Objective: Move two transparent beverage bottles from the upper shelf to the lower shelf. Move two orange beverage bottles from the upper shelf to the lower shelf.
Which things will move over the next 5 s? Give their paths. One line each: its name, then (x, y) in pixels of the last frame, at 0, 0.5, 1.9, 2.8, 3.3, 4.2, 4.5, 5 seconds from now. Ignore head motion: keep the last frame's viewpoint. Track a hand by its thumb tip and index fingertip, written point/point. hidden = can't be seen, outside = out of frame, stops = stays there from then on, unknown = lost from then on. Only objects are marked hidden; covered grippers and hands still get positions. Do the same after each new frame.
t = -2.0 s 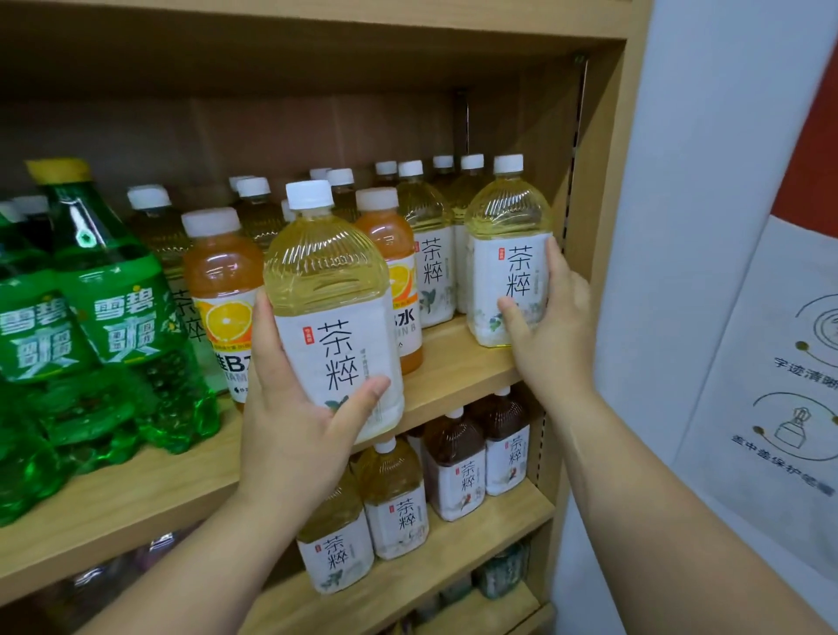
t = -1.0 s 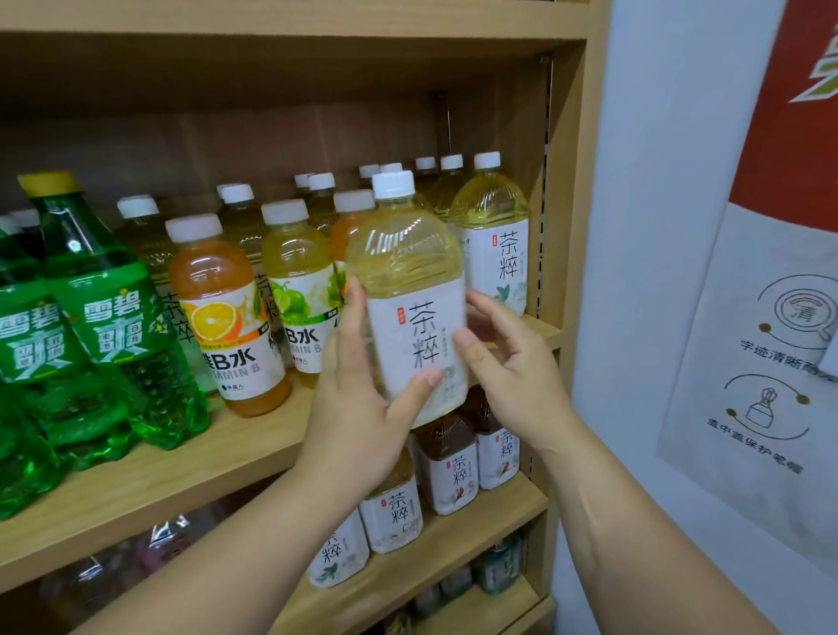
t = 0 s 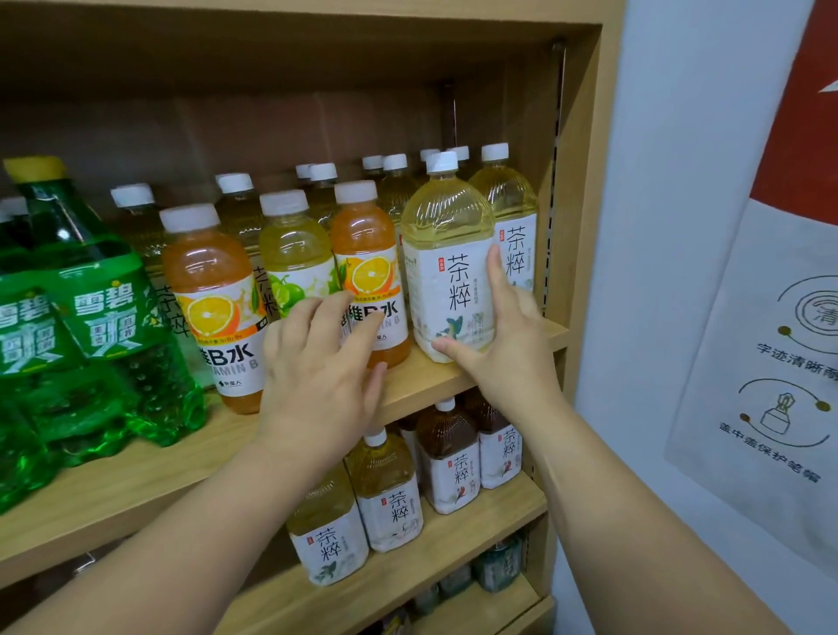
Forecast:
large clear tea bottle with white label: (449, 259) (433, 251) stops
orange vitamin B drink bottle: (219, 312) (219, 312) (246, 313) outside outside outside outside outside
orange vitamin B drink bottle: (369, 276) (369, 276) (388, 282) outside hidden outside outside outside
left hand: (372, 369)/(361, 321) (378, 377)/(367, 337) (269, 326)/(248, 248) outside unknown
right hand: (438, 340)/(502, 245) (418, 322)/(474, 241) (362, 298)/(362, 222) outside unknown

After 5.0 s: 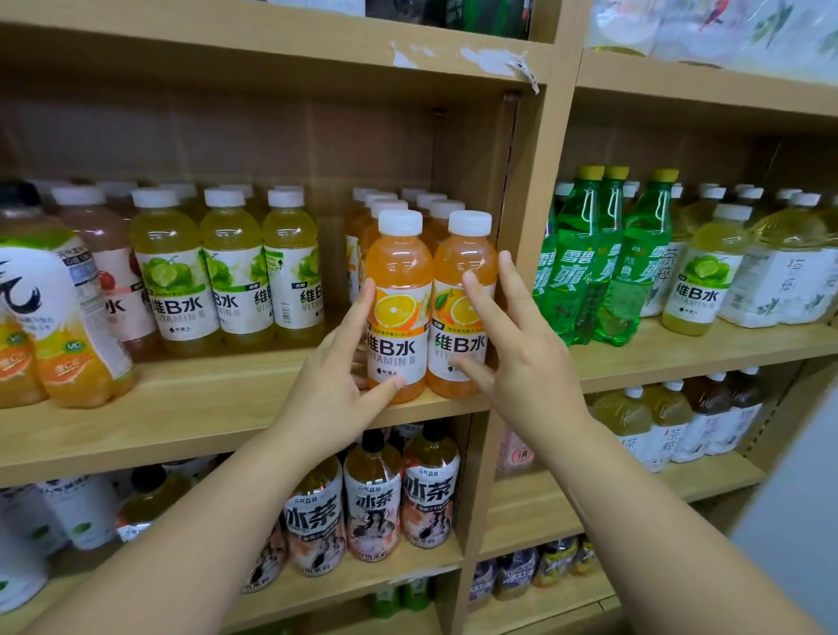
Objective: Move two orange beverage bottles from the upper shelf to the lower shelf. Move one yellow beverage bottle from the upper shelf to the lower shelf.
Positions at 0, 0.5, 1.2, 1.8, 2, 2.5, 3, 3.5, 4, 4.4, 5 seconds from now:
yellow lime vitamin B drink bottle: (706, 271) (706, 271) (706, 271) (706, 271) (707, 272) (716, 278) (753, 242) (442, 294) (232, 323) (260, 298) (278, 288)
left hand: (403, 374)/(364, 276) (408, 376)/(368, 274) (596, 343)/(571, 288) (706, 316)/(691, 277) (695, 310)/(679, 273) (708, 301)/(715, 255) (739, 286)/(702, 209) (468, 358)/(394, 243) (242, 358)/(186, 287) (267, 333)/(243, 288) (268, 336)/(255, 283)
right hand: (454, 361)/(469, 276) (453, 366)/(464, 291) (630, 310)/(645, 282) (703, 304)/(723, 270) (693, 304)/(714, 268) (715, 308)/(711, 276) (787, 284)/(727, 242) (464, 347)/(436, 274) (250, 355)/(253, 286) (264, 347)/(276, 284) (287, 337)/(296, 296)

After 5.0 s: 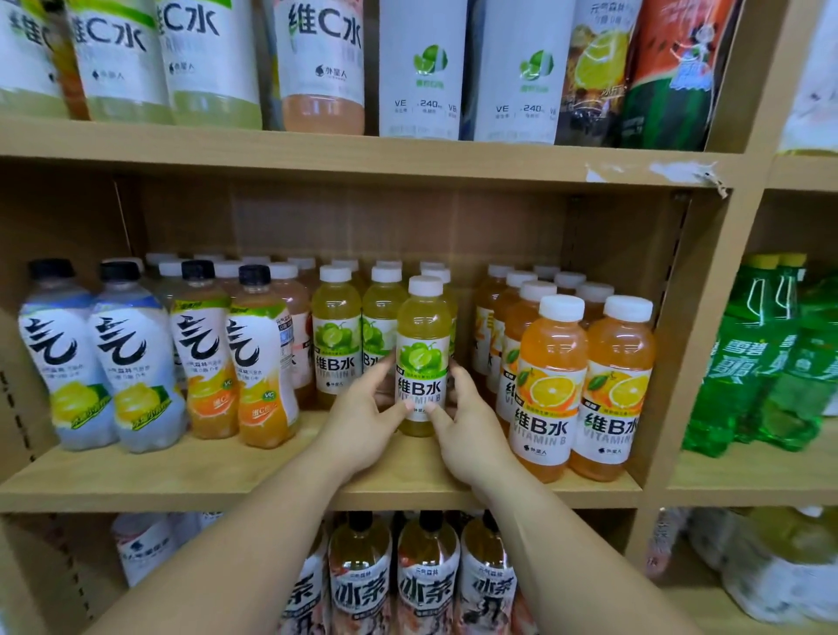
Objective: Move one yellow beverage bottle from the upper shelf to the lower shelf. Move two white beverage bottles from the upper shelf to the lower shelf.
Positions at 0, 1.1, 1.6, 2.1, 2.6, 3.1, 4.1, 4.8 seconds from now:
white electrolyte water bottle with black cap: (422, 65) (422, 65) (422, 65) outside outside outside outside outside
white electrolyte water bottle with black cap: (522, 69) (522, 69) (522, 69) outside outside outside (513, 1) (253, 621)
left hand: (410, 400)/(402, 349) (372, 236)/(370, 186) (475, 52)/outside (460, 84)/outside (470, 88)/outside (495, 68)/outside (383, 138)/outside outside/(78, 587)
right hand: (426, 402)/(436, 364) (520, 211)/(507, 200) (560, 25)/(586, 11) (486, 70)/outside (499, 68)/outside (505, 45)/outside (489, 80)/outside outside/(241, 546)

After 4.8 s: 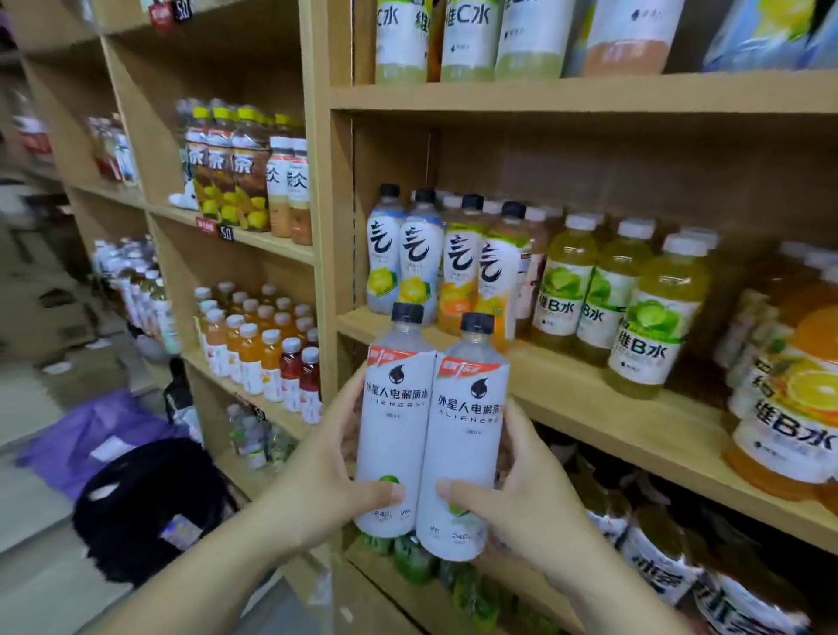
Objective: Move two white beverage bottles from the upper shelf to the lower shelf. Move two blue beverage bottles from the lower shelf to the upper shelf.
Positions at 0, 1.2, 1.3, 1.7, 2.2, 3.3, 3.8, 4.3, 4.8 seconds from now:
white electrolyte water bottle with black cap: (394, 422) (327, 425) (326, 430) (326, 437) (331, 440) (370, 416) (370, 408) (360, 403) (360, 403)
white electrolyte water bottle with black cap: (462, 437) (407, 422) (409, 421) (410, 409) (407, 400) (394, 397) stops
left hand: (408, 490)/(387, 363) (321, 471)/(326, 397) (319, 477)/(326, 403) (318, 482)/(324, 410) (325, 485)/(328, 412) (341, 450)/(353, 403) (344, 453)/(356, 401) (348, 371)/(356, 341) (373, 217)/(379, 177)
right hand: (439, 485)/(466, 388) (393, 451)/(423, 432) (394, 449)/(425, 435) (397, 438)/(429, 420) (395, 426)/(436, 419) (354, 441)/(383, 419) (359, 435)/(386, 418) (370, 378)/(379, 374) (398, 217)/(418, 194)

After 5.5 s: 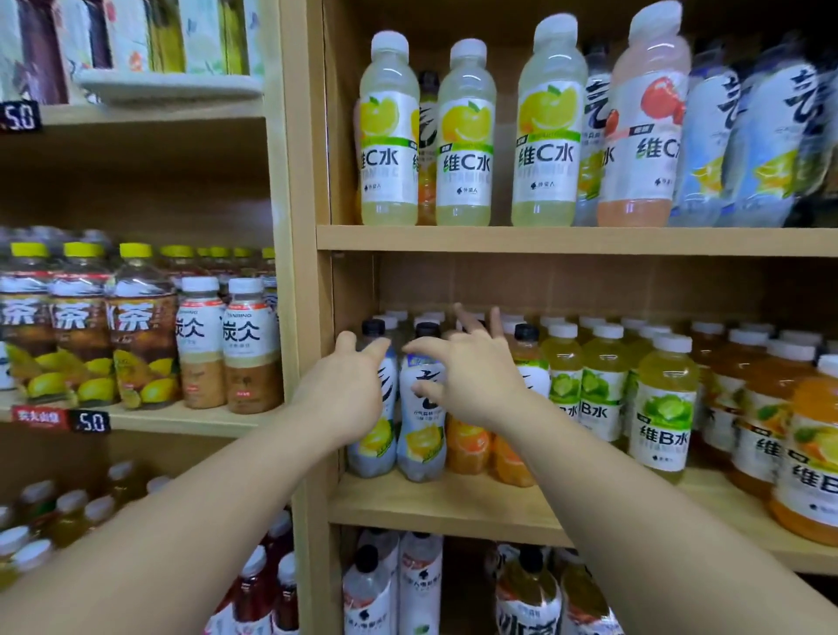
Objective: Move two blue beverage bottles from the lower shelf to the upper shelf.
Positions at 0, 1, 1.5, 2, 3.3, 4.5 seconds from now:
pale blue sparkling water bottle: (375, 399) (386, 397) (392, 403) (384, 378) (768, 117) (756, 120)
pale blue sparkling water bottle: (423, 403) (469, 420) (466, 420) (479, 427) outside (828, 120)
left hand: (368, 380)/(380, 334) (405, 400)/(411, 349) (403, 422)/(420, 368) (402, 396)/(375, 325) (819, 75)/outside (769, 126)/(731, 50)
right hand: (406, 377)/(401, 337) (477, 423)/(471, 360) (460, 436)/(460, 367) (462, 438)/(467, 372) outside (821, 134)/outside

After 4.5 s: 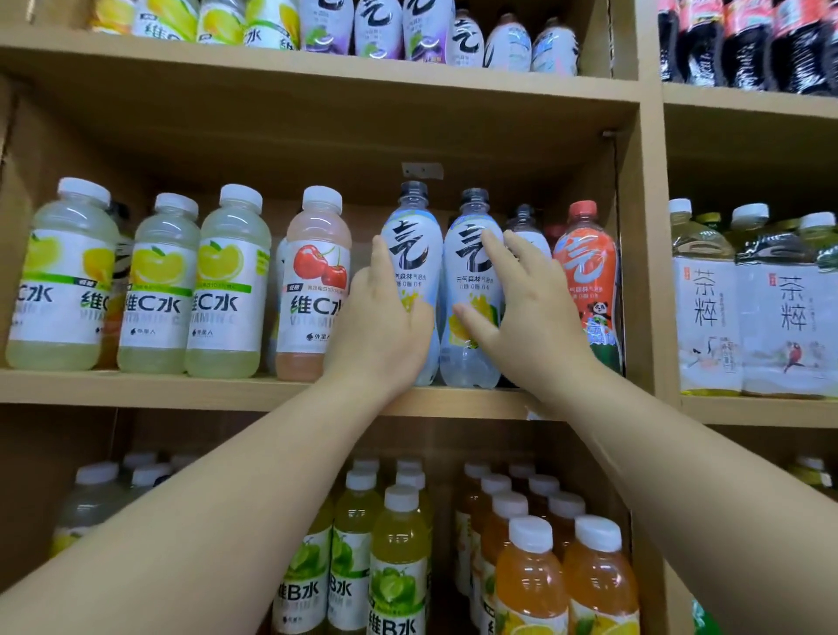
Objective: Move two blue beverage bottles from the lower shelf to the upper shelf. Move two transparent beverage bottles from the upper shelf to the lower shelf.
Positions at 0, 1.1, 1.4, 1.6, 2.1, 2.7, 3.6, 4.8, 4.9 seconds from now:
pale lemon vitamin C drink bottle: (229, 283) (229, 283) (229, 283) (229, 283) (233, 280) outside (57, 606) (24, 577) (24, 577)
pink cherry vitamin C drink bottle: (314, 284) (314, 284) (314, 284) (313, 280) (322, 282) (300, 265) (261, 599) outside outside
left hand: (415, 291)/(375, 227) (293, 280)/(288, 244) (192, 280)/(150, 234) (213, 298)/(176, 252) (253, 310)/(222, 292) outside outside/(48, 591) (160, 544)/(167, 477) (168, 531)/(165, 457)
right hand: (460, 300)/(489, 226) (459, 296)/(472, 269) (299, 283)/(328, 234) (290, 299)/(328, 247) (291, 320)/(357, 255) (263, 316)/(326, 265) outside/(260, 593) (182, 538)/(221, 468) (187, 525)/(241, 442)

